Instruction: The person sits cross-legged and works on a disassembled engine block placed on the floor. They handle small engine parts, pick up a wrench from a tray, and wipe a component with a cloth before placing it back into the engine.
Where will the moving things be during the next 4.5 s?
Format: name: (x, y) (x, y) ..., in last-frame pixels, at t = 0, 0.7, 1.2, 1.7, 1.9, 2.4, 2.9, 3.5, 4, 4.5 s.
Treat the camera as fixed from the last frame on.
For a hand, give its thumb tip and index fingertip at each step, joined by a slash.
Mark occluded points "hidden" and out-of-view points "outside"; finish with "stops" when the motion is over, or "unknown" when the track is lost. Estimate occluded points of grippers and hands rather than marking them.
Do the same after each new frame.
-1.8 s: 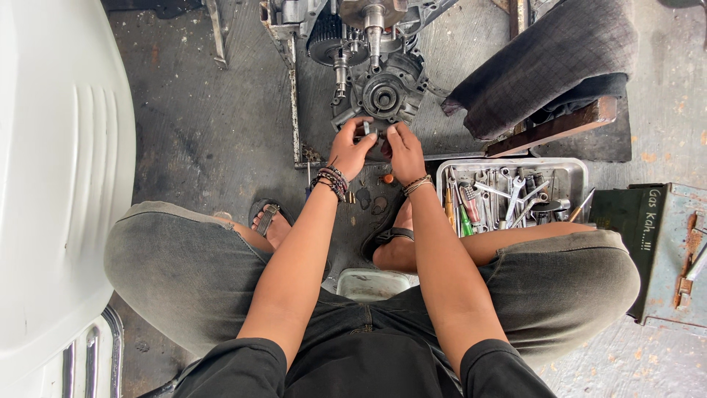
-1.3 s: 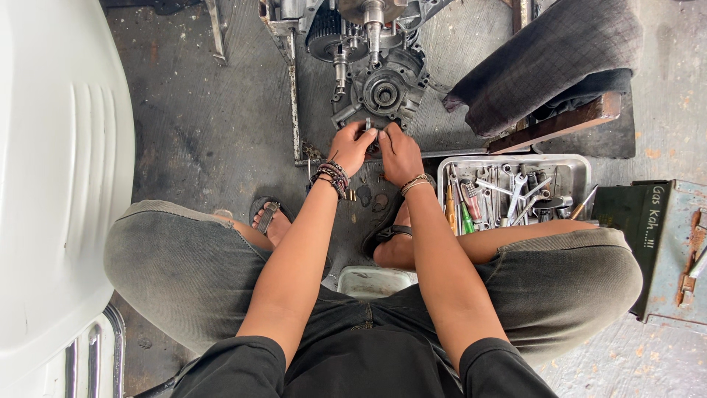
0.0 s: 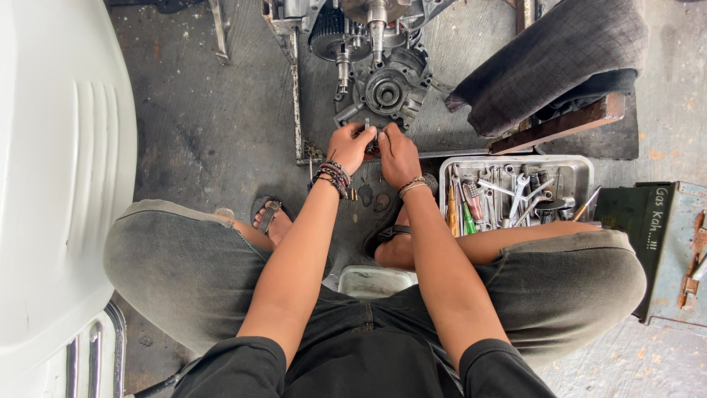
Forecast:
small silver metal engine part: (371, 133) (378, 130) (432, 162) (439, 173) (433, 172) (426, 176) stops
orange-handled screwdriver: (452, 205) (452, 205) (452, 205) (452, 205) (452, 205) (452, 205) (452, 205) (457, 203) (459, 190) (460, 187)
left hand: (375, 126)/(367, 124) (379, 132)/(378, 117) (439, 162)/(433, 154) (444, 178)/(442, 167) (437, 177)/(435, 166) (428, 178)/(426, 166) stops
right hand: (382, 132)/(381, 141) (388, 133)/(391, 128) (441, 160)/(437, 170) (469, 181)/(469, 177) (469, 182)/(465, 179) (462, 186)/(465, 184) (463, 186)/(465, 187) (453, 184)/(457, 176) (456, 189)/(462, 186) (457, 192)/(460, 192)

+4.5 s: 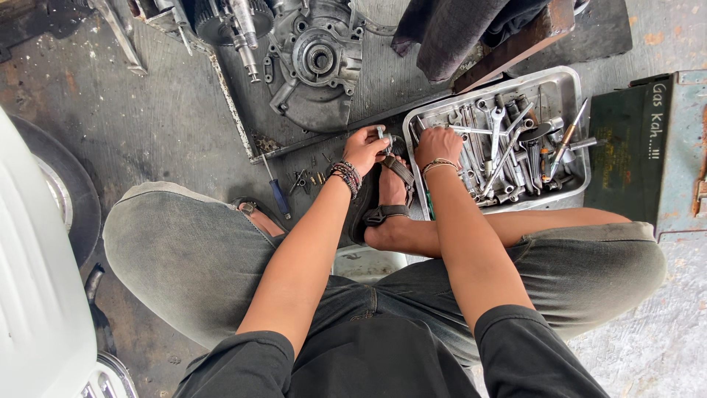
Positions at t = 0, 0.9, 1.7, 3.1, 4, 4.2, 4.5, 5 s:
small silver metal engine part: (384, 138) (376, 137) (358, 130) (305, 128) (309, 130) stops
orange-handled screwdriver: (425, 144) (424, 142) (423, 134) (376, 121) (378, 127) (379, 126) (379, 123) (379, 131)
left hand: (388, 139)/(383, 126) (380, 137)/(375, 125) (362, 129)/(357, 118) (309, 129)/(308, 112) (313, 131)/(313, 117) stops
right hand: (425, 148)/(430, 146) (423, 150)/(431, 144) (423, 140)/(428, 134) (353, 124)/(353, 120) (356, 131)/(359, 127) (356, 131)/(359, 125) (355, 135)/(358, 124) (357, 137)/(360, 130)

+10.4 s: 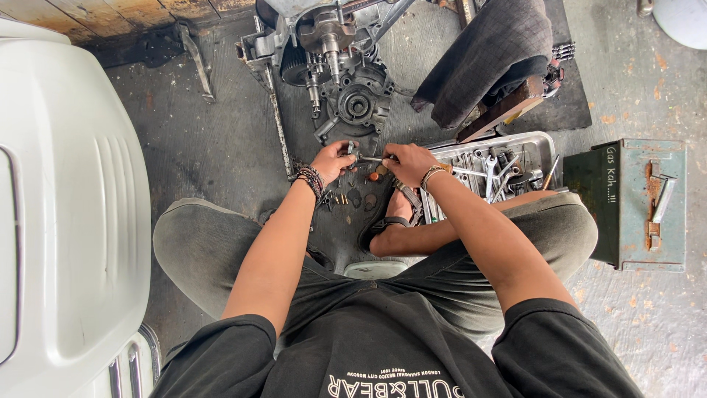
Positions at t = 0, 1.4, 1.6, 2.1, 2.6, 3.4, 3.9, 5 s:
small silver metal engine part: (352, 153) (353, 153) (353, 153) (353, 153) (358, 152) (357, 153) (359, 146) (412, 148)
orange-handled screwdriver: (404, 164) (403, 163) (403, 163) (405, 163) (408, 162) (410, 161) (425, 157) hidden
left hand: (353, 158)/(356, 142) (354, 157)/(357, 142) (354, 158)/(358, 142) (354, 158)/(357, 142) (358, 156)/(361, 141) (354, 154)/(360, 142) (362, 143)/(363, 137) (413, 145)/(417, 138)
right hand: (386, 161)/(386, 162) (383, 162)/(385, 164) (384, 162)/(384, 163) (384, 162)/(384, 164) (388, 161)/(388, 162) (389, 159)/(390, 160) (412, 155)/(412, 155) (433, 169)/(430, 169)

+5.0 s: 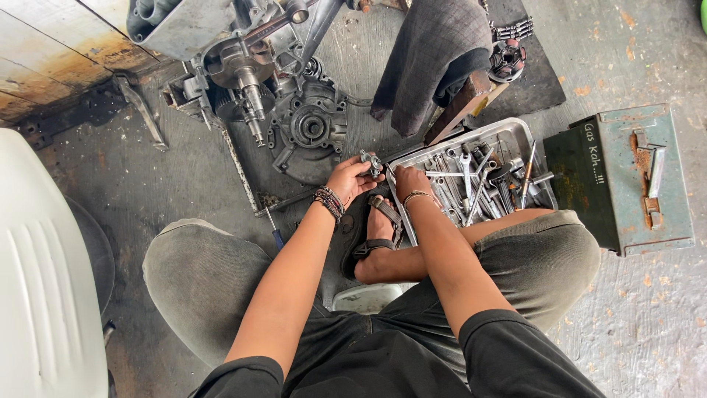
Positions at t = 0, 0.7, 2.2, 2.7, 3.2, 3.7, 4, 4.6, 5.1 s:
small silver metal engine part: (371, 165) (372, 133) (348, 79) (353, 92) (350, 85) (356, 101) (360, 104) (348, 110) (359, 112)
dark gray cloth: (429, 61) (426, 65) (415, 54) (416, 60) (412, 50) (412, 47) (413, 49) (403, 48) (408, 40)
left hand: (371, 163)/(375, 153) (367, 132)/(375, 118) (378, 83)/(364, 70) (340, 62)/(362, 74) (332, 57)/(362, 64) (348, 65)/(376, 86) (355, 67)/(351, 105) (347, 70)/(353, 120) (351, 73)/(367, 110)
right hand: (403, 179)/(401, 180) (395, 152)/(409, 147) (404, 93)/(404, 117) (436, 67)/(445, 78) (379, 92)/(380, 65) (368, 98)/(354, 81) (372, 101)/(355, 86) (367, 111)/(348, 101) (366, 106)/(349, 93)

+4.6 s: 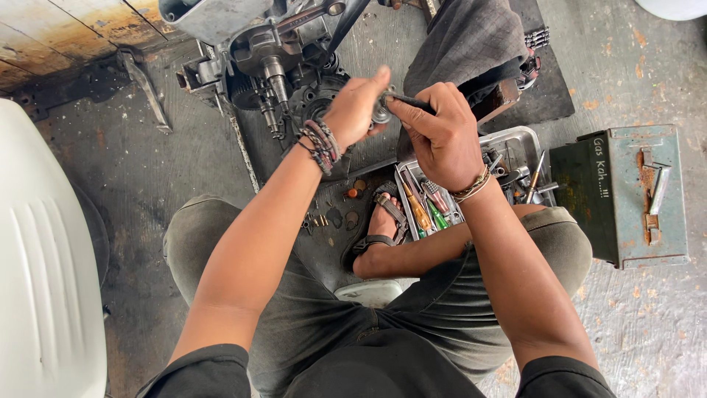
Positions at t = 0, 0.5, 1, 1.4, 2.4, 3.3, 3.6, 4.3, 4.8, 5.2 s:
small silver metal engine part: (382, 108) (389, 111) (378, 100) (389, 105) (379, 77) (384, 76) (384, 75) (389, 84) (371, 71) (407, 87)
dark gray cloth: (464, 53) (468, 45) (468, 36) (468, 36) (468, 33) (470, 41) stops
left hand: (387, 68)/(385, 119) (384, 71)/(397, 109) (374, 63)/(400, 95) (382, 70)/(396, 111) (361, 50)/(392, 63) (375, 67)/(382, 65) (378, 63)/(387, 66) (374, 71)/(388, 73) (354, 45)/(369, 58) (399, 76)/(398, 76)
right hand: (408, 111)/(389, 100) (405, 106)/(389, 92) (402, 119)/(385, 100) (405, 112)/(390, 92) (397, 113)/(388, 86) (404, 108)/(400, 79) (403, 107)/(395, 82) (397, 111)/(393, 85) (411, 99)/(409, 71) (422, 90)/(424, 68)

